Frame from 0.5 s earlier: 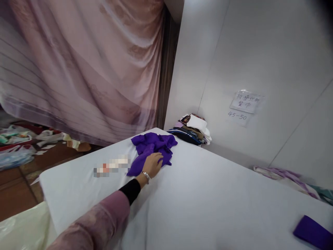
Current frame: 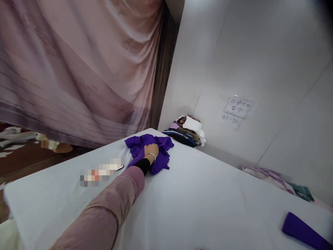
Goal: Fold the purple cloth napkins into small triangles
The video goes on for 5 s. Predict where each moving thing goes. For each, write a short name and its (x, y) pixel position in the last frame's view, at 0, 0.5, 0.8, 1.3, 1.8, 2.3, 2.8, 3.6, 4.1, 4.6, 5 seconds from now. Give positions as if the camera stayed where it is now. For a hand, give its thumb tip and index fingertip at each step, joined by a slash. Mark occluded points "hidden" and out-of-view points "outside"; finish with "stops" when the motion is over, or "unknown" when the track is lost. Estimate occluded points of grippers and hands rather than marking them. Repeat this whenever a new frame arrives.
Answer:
purple cloth napkin: (158, 160) (179, 168) (211, 212) (195, 249) outside (196, 243) (179, 236) (170, 197) (172, 196) outside outside
purple cloth napkin: (141, 180) (141, 180) (141, 180) (141, 180) (141, 180) (141, 180) (141, 180) (149, 157) (143, 158) stops
purple cloth napkin: hidden hidden hidden hidden (181, 185) (181, 185) (181, 185) (181, 185) (181, 185) (181, 185) (182, 173)
left hand: (159, 146)/(159, 148) (186, 143)/(184, 149) (218, 176)/(203, 185) (189, 183)/(184, 189) outside (165, 222)/(171, 226) (152, 195)/(145, 194) (146, 153)/(146, 154) (159, 169)/(161, 159) (174, 199)/(182, 194) (180, 175)/(181, 169)

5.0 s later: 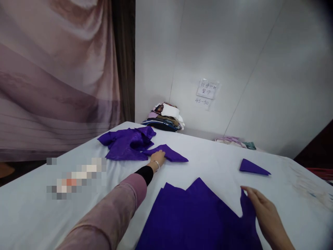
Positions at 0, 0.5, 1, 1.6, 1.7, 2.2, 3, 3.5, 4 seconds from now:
purple cloth napkin: (198, 221) (192, 218) (194, 224) (196, 233) (187, 234) (182, 244) (175, 214) (200, 145) (191, 194)
purple cloth napkin: (168, 153) (143, 126) (141, 138) stops
left hand: (166, 157)/(166, 152) (140, 124)/(134, 121) (175, 162)/(174, 156) (185, 205)/(185, 206) (184, 202)/(183, 203) (173, 215)/(176, 215) (163, 163)/(156, 164) (166, 101)/(155, 101) unknown
right hand: (247, 189)/(242, 188) (233, 197)/(227, 198) (247, 198)/(241, 189) (290, 208)/(272, 199) (280, 212)/(260, 201) (244, 244)/(234, 221) (243, 200)/(236, 200) (306, 144)/(311, 137) (289, 244)/(285, 238)

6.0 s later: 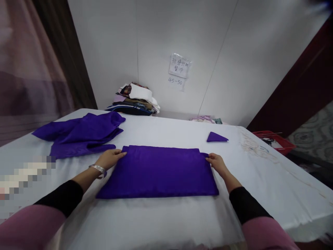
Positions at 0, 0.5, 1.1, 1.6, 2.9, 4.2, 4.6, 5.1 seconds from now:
right hand: (206, 158)/(208, 160) (200, 151)/(200, 152) (193, 154)/(192, 148) (190, 188)/(191, 174) (172, 165)/(176, 154) (179, 183)/(180, 169) (197, 182)/(197, 170) (157, 195)/(159, 176)

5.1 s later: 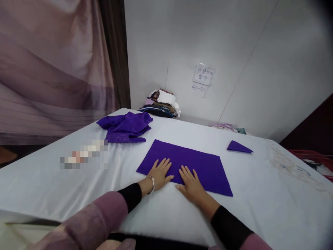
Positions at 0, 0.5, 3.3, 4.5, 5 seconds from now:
left hand: (173, 175)/(172, 163) (159, 157)/(159, 148) (154, 157)/(155, 149) (166, 160)/(165, 150) (144, 159)/(141, 155)
right hand: (178, 185)/(179, 170) (208, 175)/(210, 165) (216, 177)/(219, 167) (195, 179)/(197, 167) (209, 179)/(211, 169)

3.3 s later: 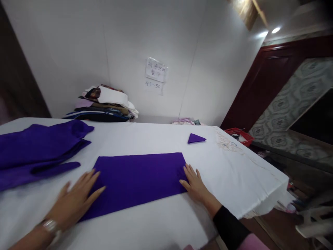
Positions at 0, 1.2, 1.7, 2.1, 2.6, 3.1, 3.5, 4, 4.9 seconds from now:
left hand: (97, 191)/(99, 176) (120, 186)/(117, 172) (73, 204)/(69, 197) (86, 205)/(82, 195) (140, 215)/(137, 190) (80, 224)/(89, 210) (77, 207)/(85, 198) (95, 143)/(90, 143) (137, 169)/(134, 160)
right hand: (181, 181)/(183, 168) (161, 192)/(162, 176) (175, 185)/(176, 172) (161, 203)/(159, 185) (142, 224)/(139, 197) (192, 194)/(184, 186) (194, 181)/(187, 178) (191, 145)/(189, 140) (152, 165)/(155, 156)

